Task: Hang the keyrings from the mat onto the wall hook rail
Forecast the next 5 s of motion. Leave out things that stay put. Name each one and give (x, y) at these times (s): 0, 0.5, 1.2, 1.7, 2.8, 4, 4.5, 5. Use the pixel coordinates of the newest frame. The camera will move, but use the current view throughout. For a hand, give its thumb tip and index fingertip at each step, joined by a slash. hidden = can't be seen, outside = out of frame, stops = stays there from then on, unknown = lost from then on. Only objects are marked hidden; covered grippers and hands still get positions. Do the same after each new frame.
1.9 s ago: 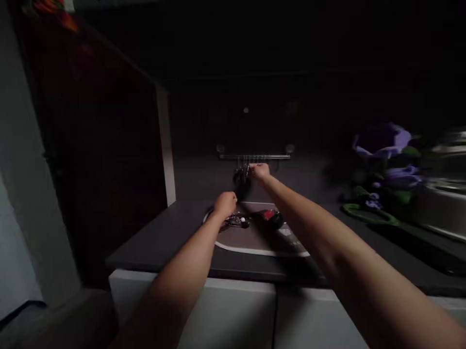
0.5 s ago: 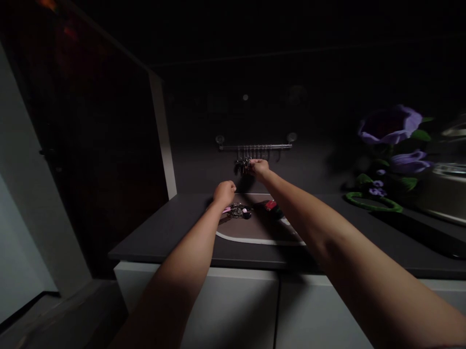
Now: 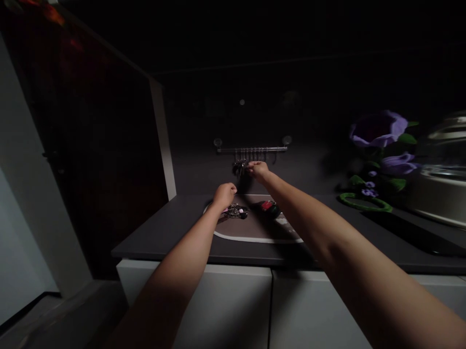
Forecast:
keyring with black and silver keys: (244, 213) (244, 213) (243, 212) (243, 208) (248, 203) (247, 167) hidden hidden
left hand: (234, 191)/(237, 192) (238, 196)/(240, 195) (238, 199)/(239, 200) (242, 199)/(242, 201) (246, 198)/(245, 198) (227, 188)/(229, 190) stops
right hand: (248, 165)/(249, 165) (248, 193)/(248, 193) (248, 214)/(246, 214) (247, 206)/(248, 208) (249, 197)/(250, 198) (250, 161)/(250, 161) unknown

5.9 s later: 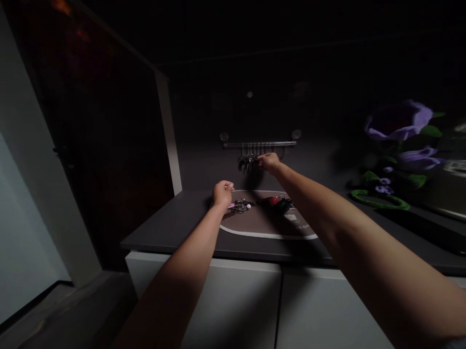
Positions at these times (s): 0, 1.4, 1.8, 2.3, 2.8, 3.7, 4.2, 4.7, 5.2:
left hand: (232, 184)/(233, 186) (234, 200)/(237, 199) (233, 202)/(237, 203) (235, 198)/(236, 201) (234, 195)/(236, 198) (234, 190)/(237, 193) (235, 191)/(237, 192) (237, 188)/(239, 191) (236, 185)/(237, 188)
right hand: (258, 158)/(258, 158) (252, 186)/(252, 187) (256, 191)/(254, 192) (256, 192)/(254, 193) (250, 198)/(248, 200) (246, 202)/(245, 205) (241, 200)/(243, 204) (241, 200)/(242, 203) (246, 195)/(246, 198)

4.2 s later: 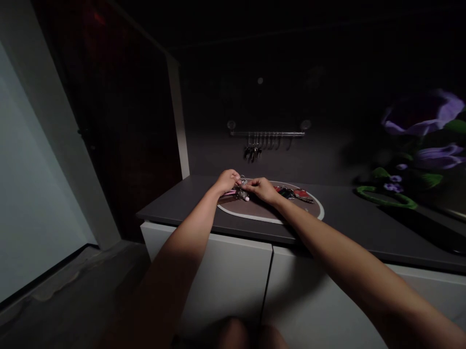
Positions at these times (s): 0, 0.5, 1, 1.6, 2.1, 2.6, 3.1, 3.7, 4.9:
keyring with brown strap: hidden (243, 187) (247, 185) (251, 185) (251, 182) (255, 179) (256, 179) (253, 181) (247, 180)
left hand: (238, 178)/(240, 179) (240, 176)/(241, 178) (239, 173)/(241, 175) (235, 169)/(236, 171) (236, 169)/(238, 170) (239, 169)/(239, 171) (240, 168)/(241, 170) (244, 169)/(245, 171) (250, 169)/(246, 170)
right hand: (243, 187)/(245, 190) (243, 187)/(244, 190) (248, 183)/(248, 185) (253, 179)/(253, 181) (256, 171)/(260, 172) (263, 165)/(267, 167) (270, 160)/(273, 163) (266, 162)/(269, 164) (255, 171)/(255, 170)

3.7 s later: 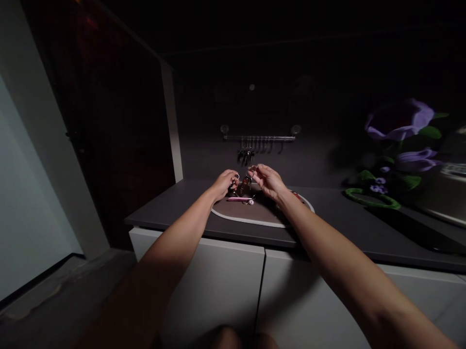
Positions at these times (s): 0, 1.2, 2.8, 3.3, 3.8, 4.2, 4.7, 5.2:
keyring with brown strap: (245, 184) (239, 183) hidden (254, 162) stops
right hand: (258, 165)/(260, 167) (247, 174)/(247, 173) unknown

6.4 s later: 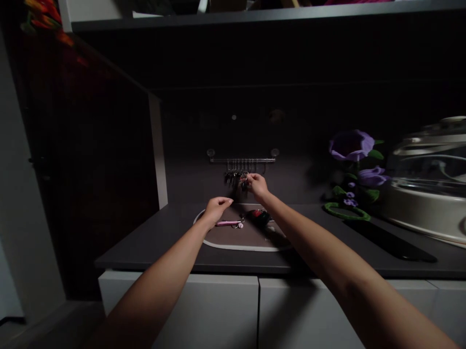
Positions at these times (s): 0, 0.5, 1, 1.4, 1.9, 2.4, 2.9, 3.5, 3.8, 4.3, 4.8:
keyring with pink loop strap: (230, 223) (230, 223) (230, 223) (230, 223) (230, 223) (230, 223) (235, 224) (232, 220) (235, 215) (240, 214) (242, 214)
left hand: (233, 201)/(233, 200) (235, 202)/(234, 202) (235, 202)/(234, 202) (234, 202)/(234, 202) (236, 206)/(236, 205) (244, 214)/(243, 217) (245, 219)/(241, 221) (244, 210)/(243, 211) (242, 198)/(242, 200) (242, 195)/(240, 196) (247, 197)/(244, 197)

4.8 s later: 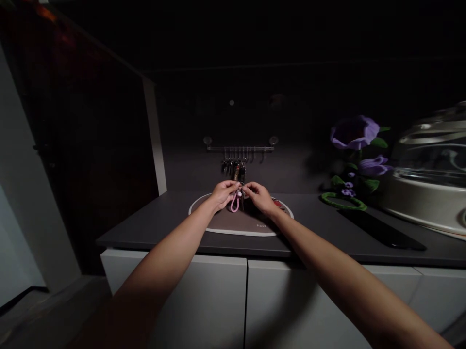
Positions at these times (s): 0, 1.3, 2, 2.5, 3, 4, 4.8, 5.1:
keyring with pink loop strap: (235, 201) hidden (245, 171) stops
keyring with red tag: (247, 203) (247, 203) (247, 203) (247, 203) (247, 203) (247, 203) (236, 190) (234, 189)
left hand: (241, 184)/(239, 184) (235, 185)/(236, 190) (235, 185)/(236, 190) (235, 186)/(236, 190) (239, 194)/(242, 192) (240, 202)/(240, 201) (231, 180)/(232, 181) (230, 176)/(230, 177)

